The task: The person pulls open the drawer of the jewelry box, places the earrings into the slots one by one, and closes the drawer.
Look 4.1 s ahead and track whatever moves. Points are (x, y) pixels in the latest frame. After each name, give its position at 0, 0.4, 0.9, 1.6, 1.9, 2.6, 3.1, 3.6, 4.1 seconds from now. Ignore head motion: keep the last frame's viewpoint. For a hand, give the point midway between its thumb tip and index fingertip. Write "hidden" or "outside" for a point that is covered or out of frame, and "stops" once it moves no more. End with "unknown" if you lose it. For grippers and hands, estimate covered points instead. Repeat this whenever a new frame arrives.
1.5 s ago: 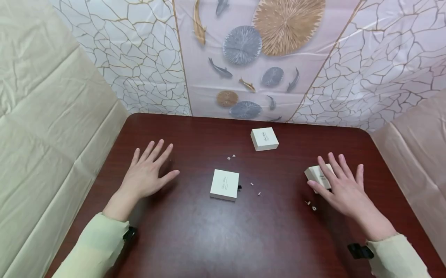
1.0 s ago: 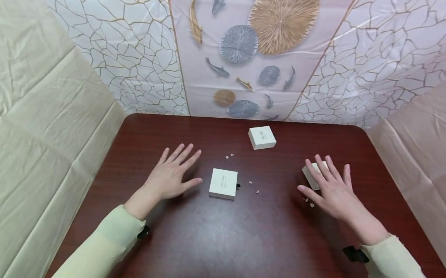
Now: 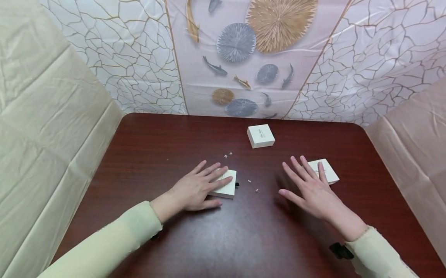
white jewelry box with drawer: (224, 184) (224, 184) (224, 183) (220, 181) (215, 178) (201, 168) (195, 160) (193, 158) (192, 157)
left hand: (231, 190) (231, 192) (231, 193) (227, 189) (222, 186) (209, 175) (202, 167) (200, 165) (199, 164)
right hand: (285, 177) (279, 178) (276, 177) (271, 177) (265, 176) (240, 173) (226, 167) (218, 162) (211, 158)

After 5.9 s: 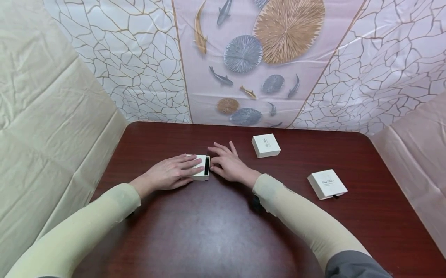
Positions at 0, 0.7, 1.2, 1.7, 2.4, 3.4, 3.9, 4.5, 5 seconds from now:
small stud earring: (231, 166) (231, 166) (231, 166) (231, 166) (231, 166) (231, 166) (231, 166) (224, 160) (217, 163)
right hand: (217, 169) (227, 169) (228, 169) (229, 169) (237, 163) (236, 166) (237, 166) (229, 160) (223, 162)

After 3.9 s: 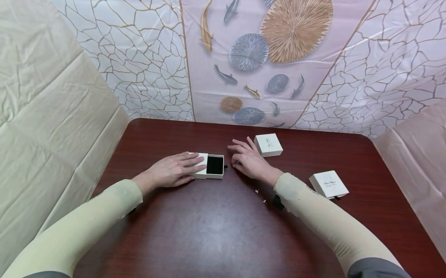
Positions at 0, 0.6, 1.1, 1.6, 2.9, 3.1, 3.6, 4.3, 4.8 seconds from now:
small stud earring: (233, 164) (226, 159) (220, 162) (217, 162) (216, 163) (216, 163) (215, 162) (216, 163) hidden
right hand: (239, 165) (231, 159) (225, 161) stops

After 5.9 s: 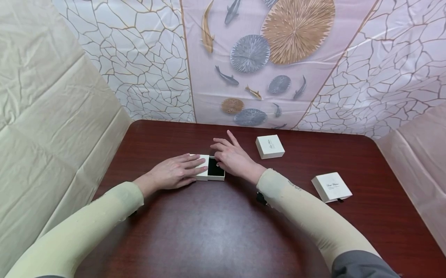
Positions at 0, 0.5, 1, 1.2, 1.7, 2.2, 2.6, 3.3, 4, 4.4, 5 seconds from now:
small stud earring: hidden hidden (239, 164) (239, 164) (239, 164) (239, 163) (238, 163) (226, 166) (219, 170) stops
right hand: (223, 162) (226, 160) (243, 158) (246, 159) (244, 164) (245, 165) (244, 164) (232, 167) (225, 172) stops

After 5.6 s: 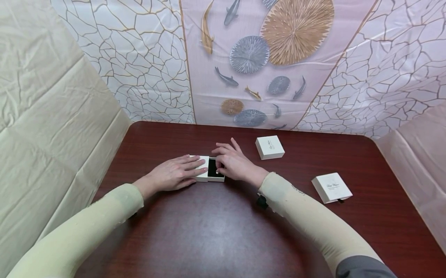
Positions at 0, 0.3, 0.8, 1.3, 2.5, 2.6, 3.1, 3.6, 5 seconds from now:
right hand: (224, 170) (224, 170) (225, 169) (232, 165) (231, 171) (229, 171) (224, 170) stops

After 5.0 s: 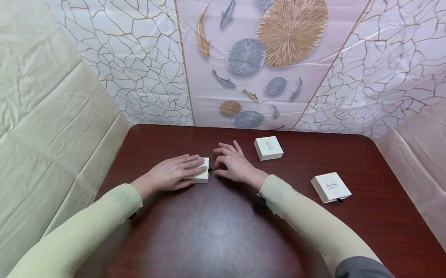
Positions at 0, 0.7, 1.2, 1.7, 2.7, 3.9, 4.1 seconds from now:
white jewelry box with drawer: (268, 148) (268, 148) (268, 148) (269, 149) (268, 148) (255, 164) (251, 166)
left hand: (204, 175) (207, 173) (208, 172) (214, 176) (208, 189) (207, 193) (209, 197)
right hand: (221, 170) (247, 161) (268, 153) (271, 151) (265, 150) (251, 164) (247, 168)

